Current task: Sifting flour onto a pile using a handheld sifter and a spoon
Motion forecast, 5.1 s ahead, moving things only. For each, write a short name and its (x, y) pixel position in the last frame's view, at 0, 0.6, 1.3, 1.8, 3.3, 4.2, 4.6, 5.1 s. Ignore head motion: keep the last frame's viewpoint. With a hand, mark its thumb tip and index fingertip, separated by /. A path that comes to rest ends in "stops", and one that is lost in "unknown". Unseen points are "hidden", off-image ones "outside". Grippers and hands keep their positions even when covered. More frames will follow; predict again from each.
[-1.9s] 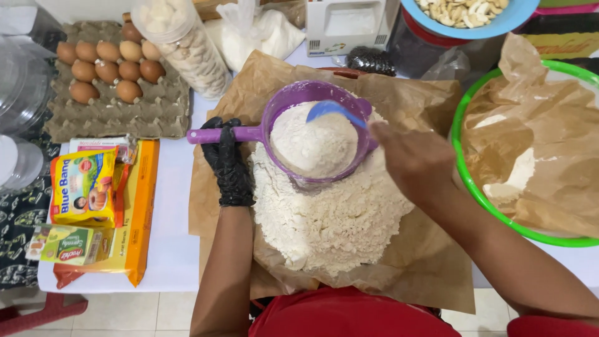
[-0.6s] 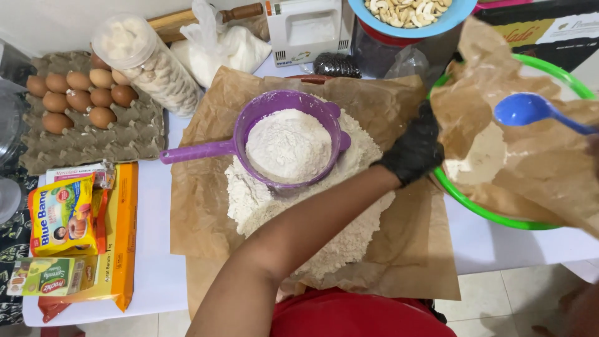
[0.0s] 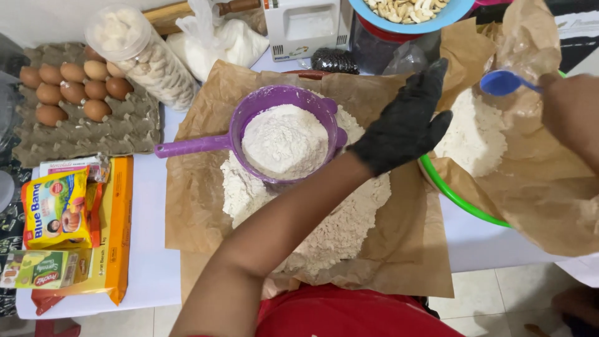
purple handheld sifter: (284, 135) (284, 135) (284, 136) (279, 136) (283, 132) (283, 134) (281, 134) (283, 106)
blue plastic spoon: (518, 82) (480, 135) (452, 108) (420, 77) (285, 110) (312, 123) (320, 129) (309, 76)
crumpled brown paper bowl liner with flour: (519, 150) (484, 140) stops
left hand: (444, 112)/(437, 67) (146, 184)/(97, 175) (187, 148)/(170, 136) (191, 145)/(177, 135) (172, 119)/(194, 141) (174, 138)/(194, 158) (170, 154)/(188, 164) (165, 121)/(186, 139)
right hand: (550, 101)/(552, 103) (507, 141)/(505, 149) unknown

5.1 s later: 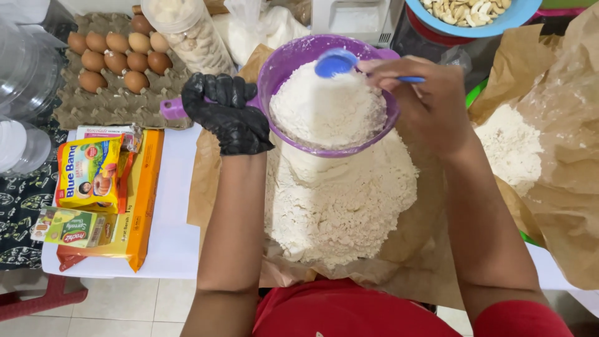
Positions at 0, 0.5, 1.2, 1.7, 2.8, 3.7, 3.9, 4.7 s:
purple handheld sifter: (326, 95) (323, 109) (327, 125) (335, 131) (321, 129) (315, 126) (319, 128) (323, 128)
blue plastic spoon: (359, 67) (377, 108) (356, 113) (327, 146) (359, 135) (364, 145) (356, 145) (346, 110)
left hand: (207, 98)/(223, 118) (212, 97)/(227, 119) (218, 114)/(231, 136) (226, 120)/(238, 143) (208, 122)/(221, 144) (210, 117)/(227, 132) (209, 115)/(228, 129) (215, 120)/(226, 142)
right hand: (388, 78)/(369, 83) (375, 127)/(372, 123) (386, 109)/(372, 122) (348, 144)/(340, 155) (369, 144)/(360, 147) (376, 119)/(368, 143) (375, 112)/(366, 136) (385, 106)/(366, 119)

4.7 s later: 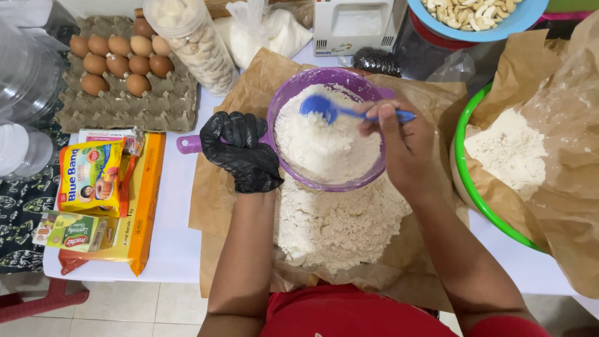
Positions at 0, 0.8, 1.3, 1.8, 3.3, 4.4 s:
purple handheld sifter: (325, 129) (331, 133) (334, 133) (320, 129) (310, 131) (325, 128)
blue plastic spoon: (348, 112) (351, 109) (333, 120) (353, 155) (357, 123) (346, 111)
right hand: (387, 109)/(368, 122) (371, 109)/(360, 119) (355, 133)/(347, 142) (374, 151)/(369, 162) (359, 130)/(359, 135) (377, 125)/(362, 134)

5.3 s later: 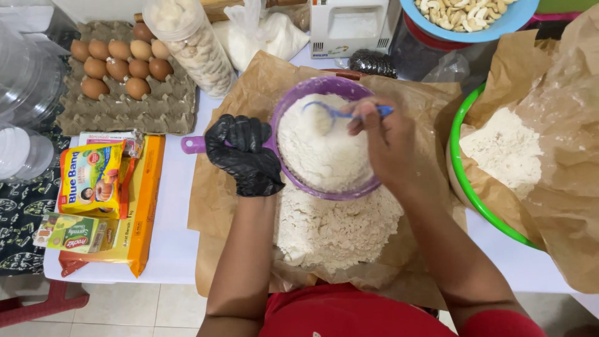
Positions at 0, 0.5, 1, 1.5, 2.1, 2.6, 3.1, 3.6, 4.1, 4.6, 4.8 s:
purple handheld sifter: (328, 137) (326, 135) (318, 131) (309, 129) (318, 125) (319, 130) (324, 131) (329, 137) (319, 132) (309, 126) (314, 130)
blue plastic spoon: (343, 115) (330, 121) (329, 143) (345, 111) (340, 148) (334, 117) (345, 114) (327, 128) (330, 144) (347, 126) (323, 137)
left hand: (217, 125)/(230, 146) (215, 122)/(226, 144) (210, 125)/(222, 145) (209, 132)/(227, 145) (206, 137)/(231, 143) (213, 133)/(223, 153) (214, 122)/(225, 143) (217, 124)/(226, 145) (213, 123)/(223, 144) (200, 125)/(211, 145) (195, 127)/(206, 146)
right hand: (367, 105)/(354, 121) (355, 118)/(345, 132) (347, 141)/(343, 147) (351, 123)/(348, 123) (374, 123)/(362, 140) (357, 133)/(348, 144) (376, 100)/(362, 115) (354, 121)/(344, 135) (352, 135)/(346, 145) (359, 133)/(351, 139) (345, 147)/(334, 152)

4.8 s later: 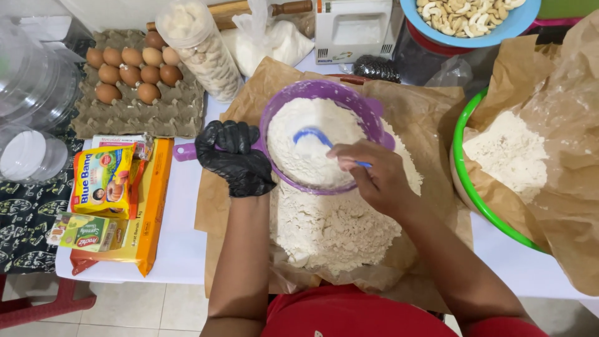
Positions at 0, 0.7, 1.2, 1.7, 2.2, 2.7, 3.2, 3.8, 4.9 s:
purple handheld sifter: (319, 137) (317, 133) (326, 136) (318, 133) (306, 125) (313, 129) (313, 126) (317, 132) (311, 125)
blue plastic spoon: (328, 143) (331, 146) (315, 118) (340, 110) (345, 149) (325, 130) (345, 135) (335, 143) (335, 135)
left hand: (203, 134)/(213, 152) (209, 137)/(224, 149) (216, 131)/(229, 148) (201, 137)/(220, 146) (198, 141)/(218, 150) (200, 138)/(221, 149) (195, 144)/(218, 154) (208, 136)/(222, 154) (199, 144)/(220, 155)
right hand: (349, 153)/(338, 158) (354, 153)/(345, 157) (322, 145)/(313, 145) (352, 132)/(346, 134) (373, 131)/(360, 147) (345, 142)/(338, 153) (379, 118)/(369, 132) (358, 140)/(351, 153) (354, 139)/(347, 148)

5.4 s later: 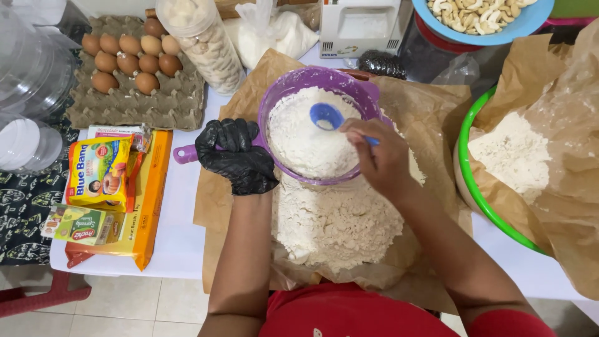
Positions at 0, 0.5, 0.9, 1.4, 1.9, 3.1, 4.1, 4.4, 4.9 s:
blue plastic spoon: (341, 124) (360, 128) (350, 147) (343, 117) (347, 124) (335, 114) (327, 145) (348, 116) (359, 132)
left hand: (200, 137)/(221, 147) (200, 135)/(223, 144) (206, 131)/(228, 143) (207, 129)/(224, 146) (209, 134)/(228, 147) (222, 124)/(226, 144) (217, 125)/(226, 144) (218, 129)/(228, 147) (220, 129)/(231, 147)
right hand: (354, 136)/(348, 134) (367, 135)/(364, 141) (387, 121)/(371, 138) (381, 143)/(361, 145) (382, 114)/(375, 117) (339, 83)/(342, 90) (339, 142)/(338, 147) (361, 122)/(356, 121) (379, 131)/(367, 140)

